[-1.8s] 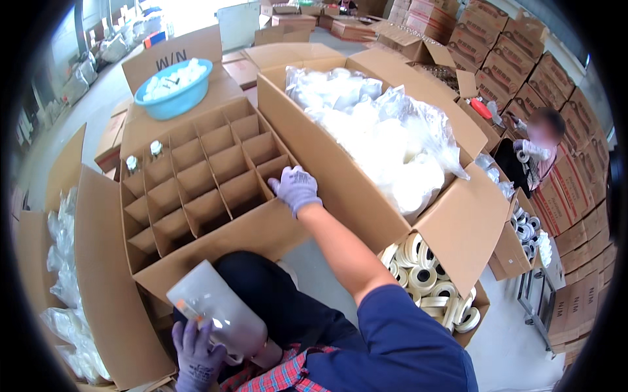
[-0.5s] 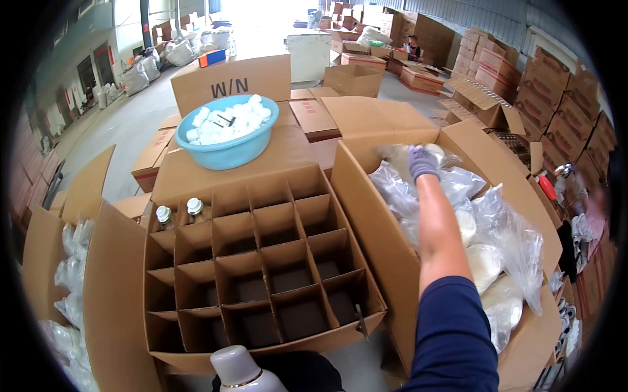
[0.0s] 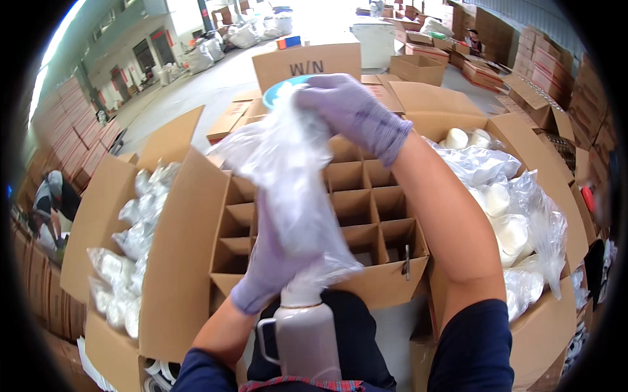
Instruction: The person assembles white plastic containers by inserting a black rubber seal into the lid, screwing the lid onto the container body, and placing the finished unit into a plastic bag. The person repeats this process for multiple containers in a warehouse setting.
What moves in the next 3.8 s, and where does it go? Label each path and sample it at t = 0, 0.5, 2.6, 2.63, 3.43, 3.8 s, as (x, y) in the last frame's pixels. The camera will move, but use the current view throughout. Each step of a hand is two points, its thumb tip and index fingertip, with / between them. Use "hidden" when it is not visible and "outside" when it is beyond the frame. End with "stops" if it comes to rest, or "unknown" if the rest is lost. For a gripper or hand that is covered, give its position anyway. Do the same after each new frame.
grey-lilac thermos jug with cap: (306, 341) (306, 341) (311, 363) (311, 364) (301, 362) (363, 292)
clear plastic bag: (289, 181) (291, 199) (288, 322) (292, 322) (295, 357) (376, 293)
left hand: (317, 261)/(274, 191) (253, 261)/(238, 210) (251, 348)/(244, 336) (252, 351)/(246, 339) (275, 378)/(266, 351) (280, 367)/(282, 351)
right hand: (296, 101)/(290, 106) (284, 247)/(289, 228) (333, 360)/(336, 354) (335, 363)/(336, 358) (302, 358)/(279, 347) (398, 256)/(375, 240)

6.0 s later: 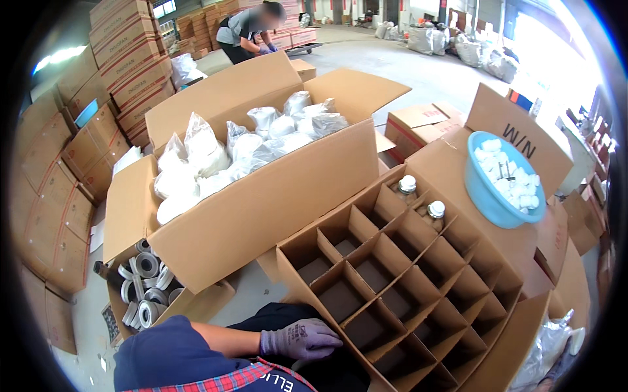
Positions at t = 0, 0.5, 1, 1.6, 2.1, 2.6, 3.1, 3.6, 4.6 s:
cream thermos body with handle: hidden (381, 358) (261, 377) (304, 356) (281, 373) outside outside outside outside
silver glass vacuum liner: (431, 217) (431, 217) (431, 217) (431, 212) (351, 332) hidden hidden hidden hidden
cream thermos cup cap: hidden outside hidden hidden hidden hidden (241, 374) outside (228, 363)
left hand: (329, 351)/(340, 343) (318, 305)/(337, 285) (278, 344)/(273, 354) (296, 330)/(301, 337) (333, 328)/(357, 277) (227, 385)/(264, 362) (256, 373)/(266, 373) outside/(282, 389) outside

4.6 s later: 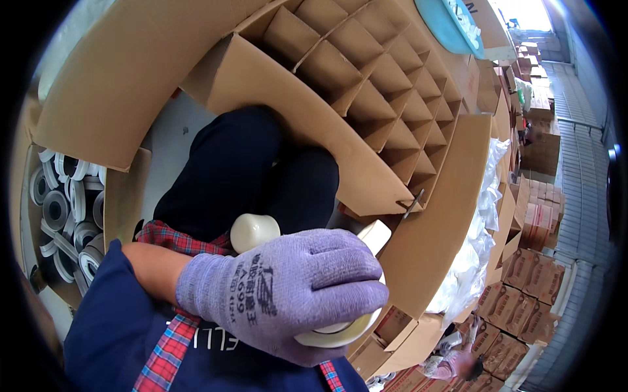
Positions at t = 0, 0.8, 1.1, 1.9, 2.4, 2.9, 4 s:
cream thermos body with handle: (355, 318) (354, 287) (340, 272) (327, 244) (267, 233) (266, 215) (252, 195)
cream thermos cup cap: (254, 233) (254, 233) (260, 246) (258, 213) (219, 278) hidden (230, 270)
left hand: (343, 344)/(382, 301) (345, 321)/(351, 310) (244, 258)/(283, 224) (251, 246)/(270, 163) (309, 202)/(322, 154) (286, 194)/(274, 181) (202, 109)/(223, 67)
right hand: (344, 305)/(348, 292) (359, 290)/(360, 278) (362, 276)/(366, 265) (353, 270)/(363, 245) (303, 204)/(325, 164) (285, 211)/(299, 183) (305, 308)/(306, 316)

